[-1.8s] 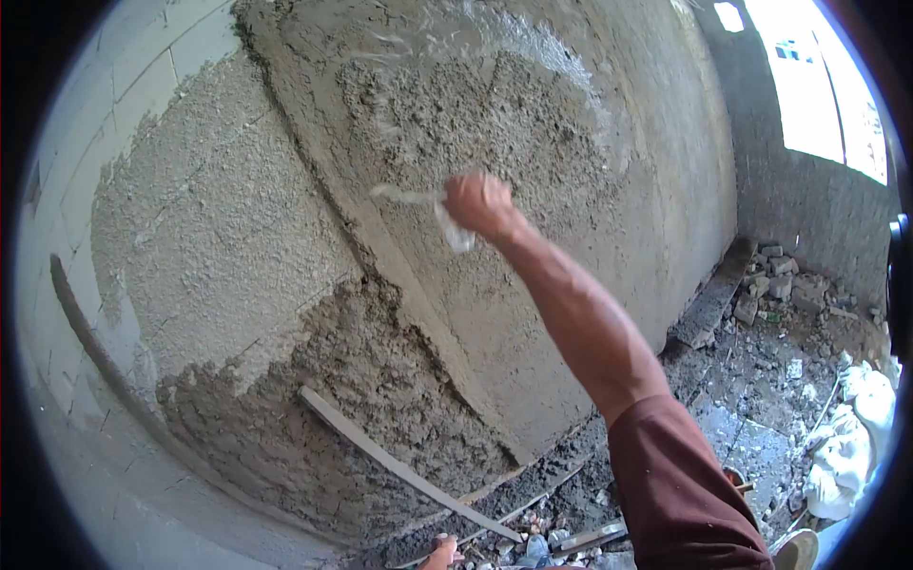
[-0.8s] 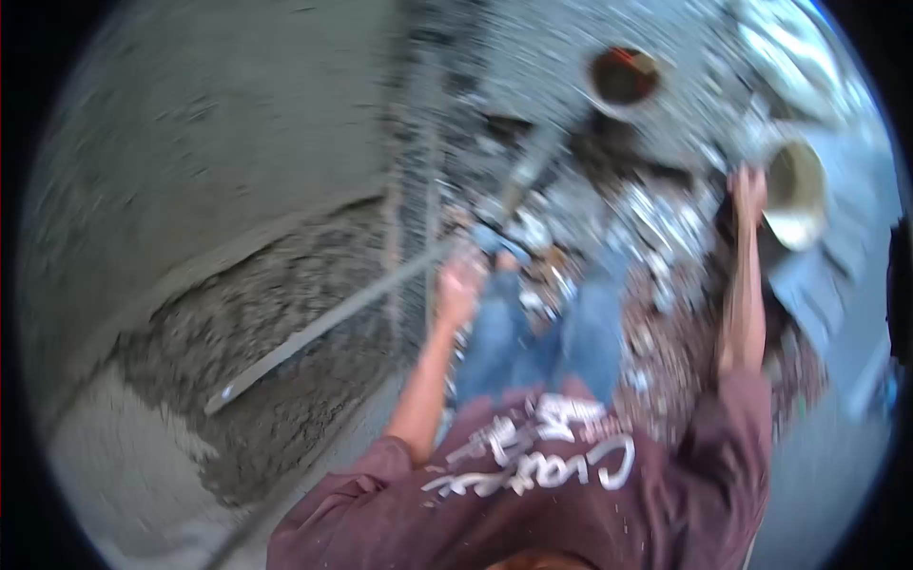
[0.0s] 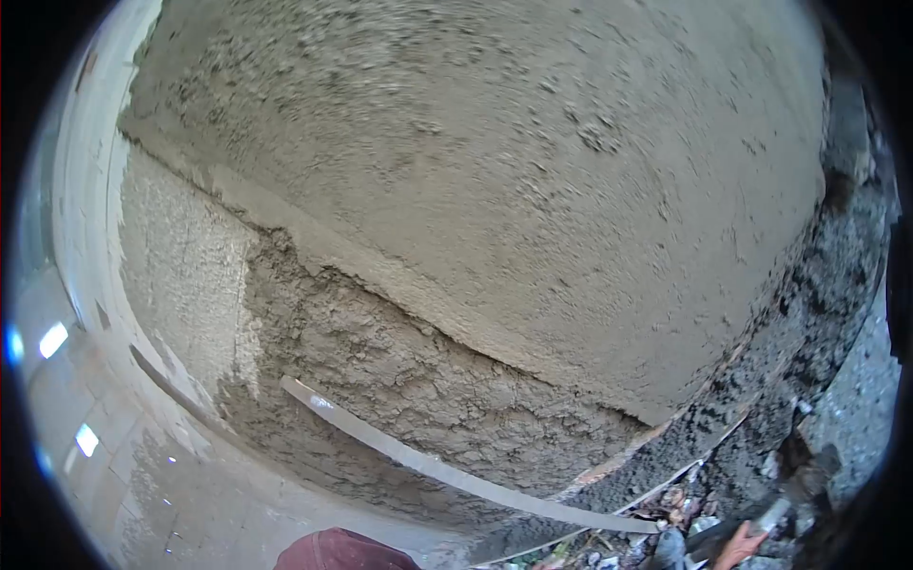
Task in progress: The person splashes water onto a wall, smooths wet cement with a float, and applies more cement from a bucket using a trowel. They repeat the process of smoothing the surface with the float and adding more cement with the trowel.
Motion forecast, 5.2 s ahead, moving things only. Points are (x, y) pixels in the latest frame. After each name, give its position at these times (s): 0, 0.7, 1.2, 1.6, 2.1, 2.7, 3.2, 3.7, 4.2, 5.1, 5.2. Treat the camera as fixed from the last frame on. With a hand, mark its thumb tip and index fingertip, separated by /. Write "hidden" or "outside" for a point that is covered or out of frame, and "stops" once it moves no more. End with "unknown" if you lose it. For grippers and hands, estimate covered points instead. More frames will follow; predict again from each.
long wooden plastering float: (711, 391) (607, 251) (621, 262) (669, 260) (682, 70) outside outside outside outside outside outside

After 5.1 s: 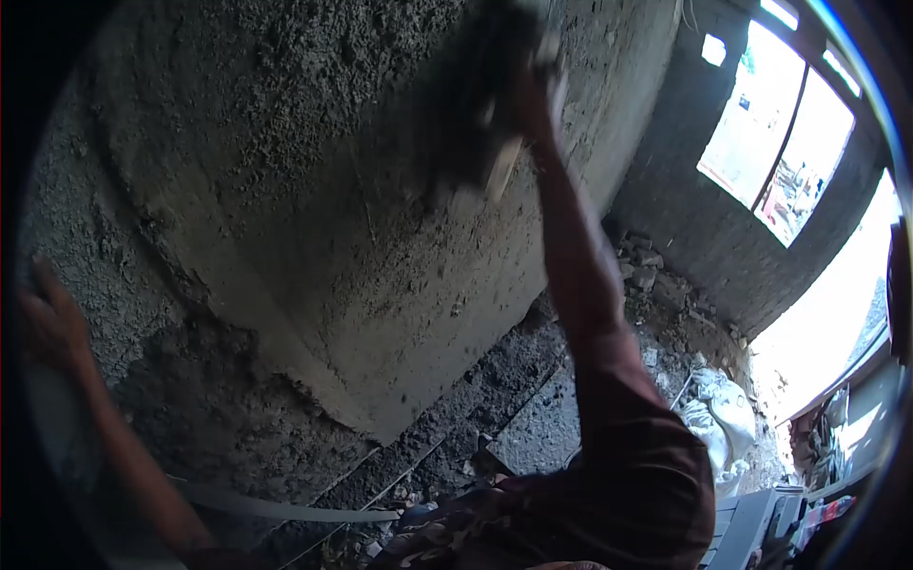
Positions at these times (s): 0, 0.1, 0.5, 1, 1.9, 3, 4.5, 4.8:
long wooden plastering float: (495, 93) (496, 60) (452, 260) (445, 169) (416, 125) (433, 117) outside (330, 73)
right hand: (513, 59)/(527, 55) (516, 20)/(524, 3) (451, 274)/(474, 254) (458, 155)/(484, 138) (425, 110)/(449, 99) (442, 105)/(473, 82) outside (321, 8)/outside

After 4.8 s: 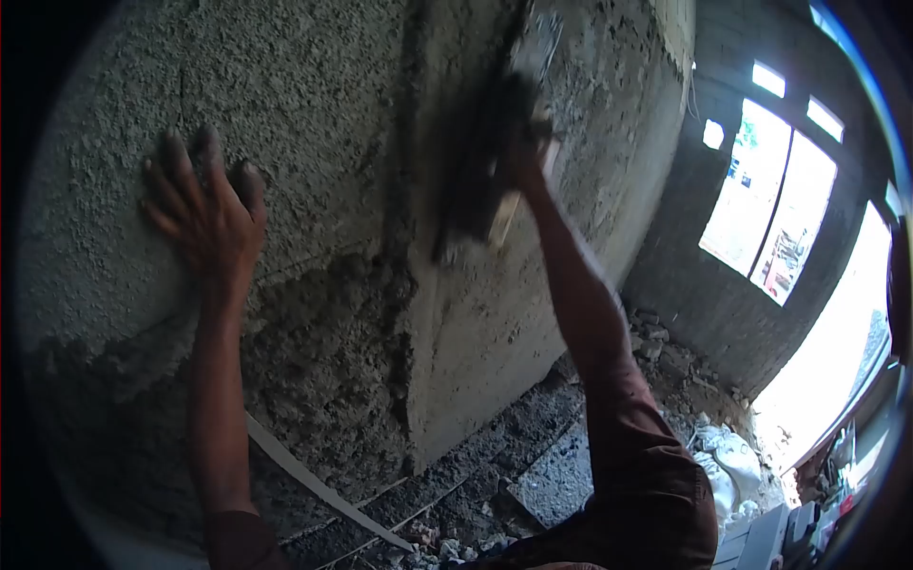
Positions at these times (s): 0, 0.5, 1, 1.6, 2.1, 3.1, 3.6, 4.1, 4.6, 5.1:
long wooden plastering float: (502, 142) (479, 223) (492, 233) (505, 243) (535, 279) (550, 209) (534, 310) (513, 359) (502, 310) (484, 307)
right hand: (511, 106)/(524, 97) (484, 222)/(497, 207) unknown

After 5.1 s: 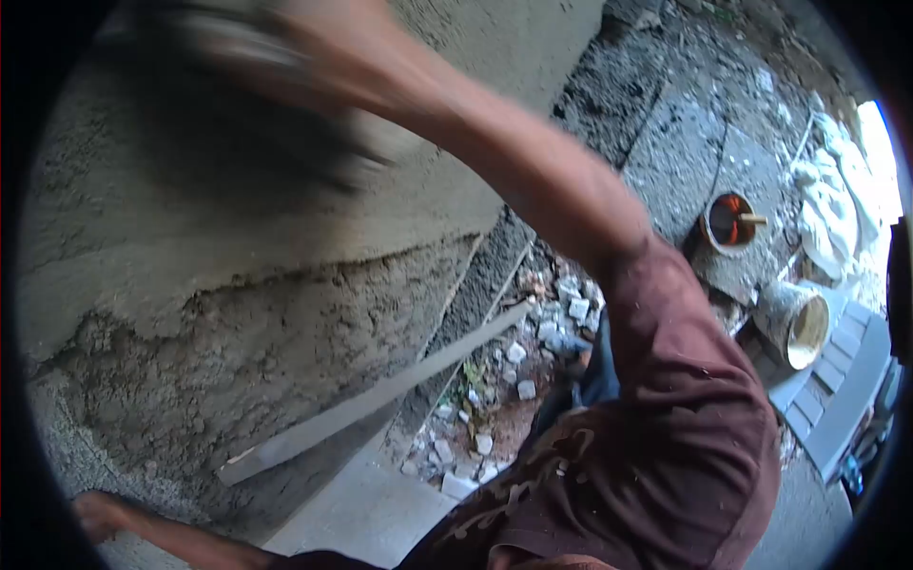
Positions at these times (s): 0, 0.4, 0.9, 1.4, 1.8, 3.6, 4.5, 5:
long wooden plastering float: (242, 78) (419, 131) (63, 226) (516, 291) (561, 291) hidden hidden (575, 408)
right hand: (282, 45)/(266, 41) (433, 178)/(437, 141) (83, 242)/(94, 160) (520, 290)/(534, 277) (554, 314)/(557, 299) unknown

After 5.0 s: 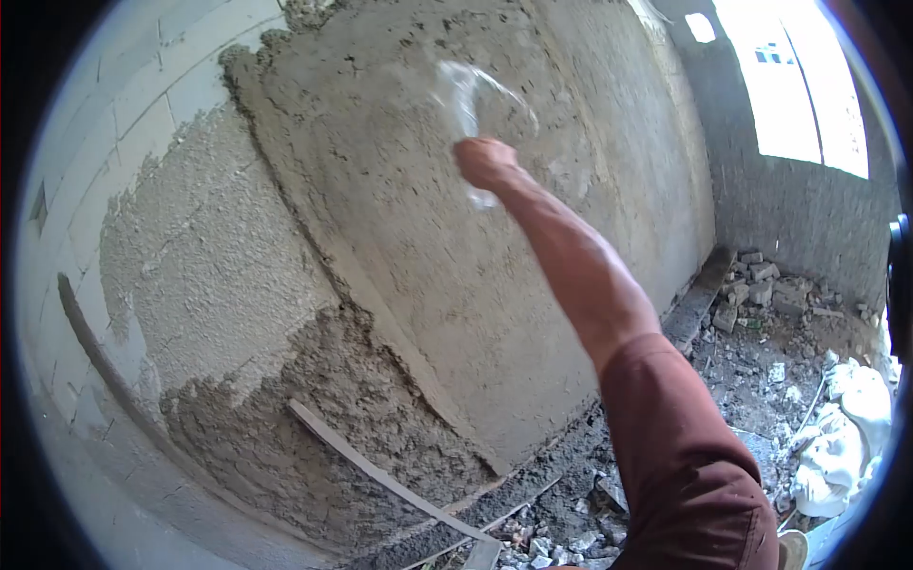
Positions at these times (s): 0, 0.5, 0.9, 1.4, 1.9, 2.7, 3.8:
long wooden plastering float: (482, 556) (503, 562) (521, 568) (640, 422) (486, 342) (463, 216) (381, 230)
small clear plastic cup: (481, 188) (643, 512) hidden hidden hidden hidden hidden
left hand: outside/(465, 557) outside outside/(497, 567) (609, 468)/(603, 451) (260, 298)/(242, 286) (243, 279)/(227, 268) unknown
right hand: (475, 171)/(477, 171) (634, 510)/(637, 509) (780, 549)/(780, 551) (614, 441)/(634, 435) (488, 347)/(500, 349) (466, 214)/(474, 203) (393, 236)/(399, 209)

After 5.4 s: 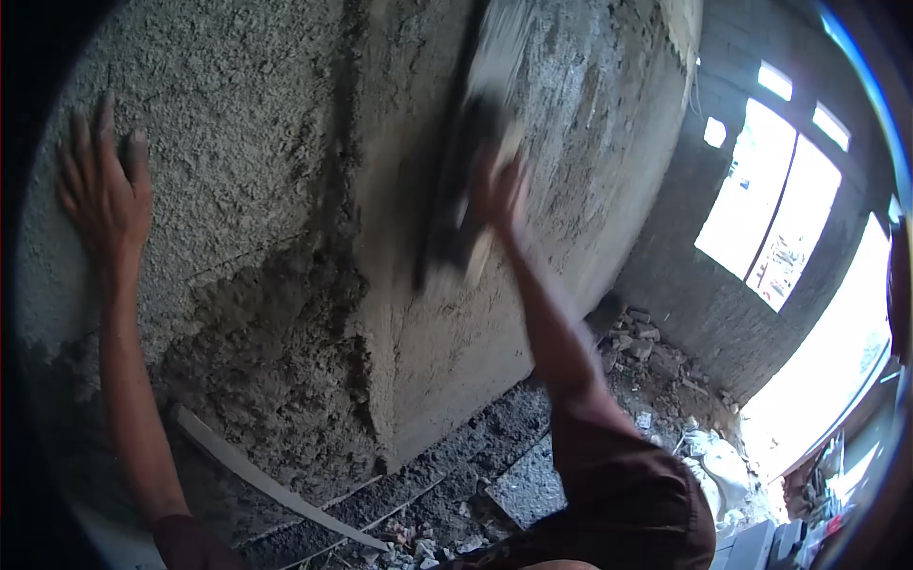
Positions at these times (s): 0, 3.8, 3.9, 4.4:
long wooden plastering float: (478, 150) (404, 293) (410, 327) (440, 456)
left hand: (137, 126)/(112, 85) (165, 87)/(121, 81) unknown
right hand: (493, 163)/(490, 136) (421, 265)/(445, 250) unknown

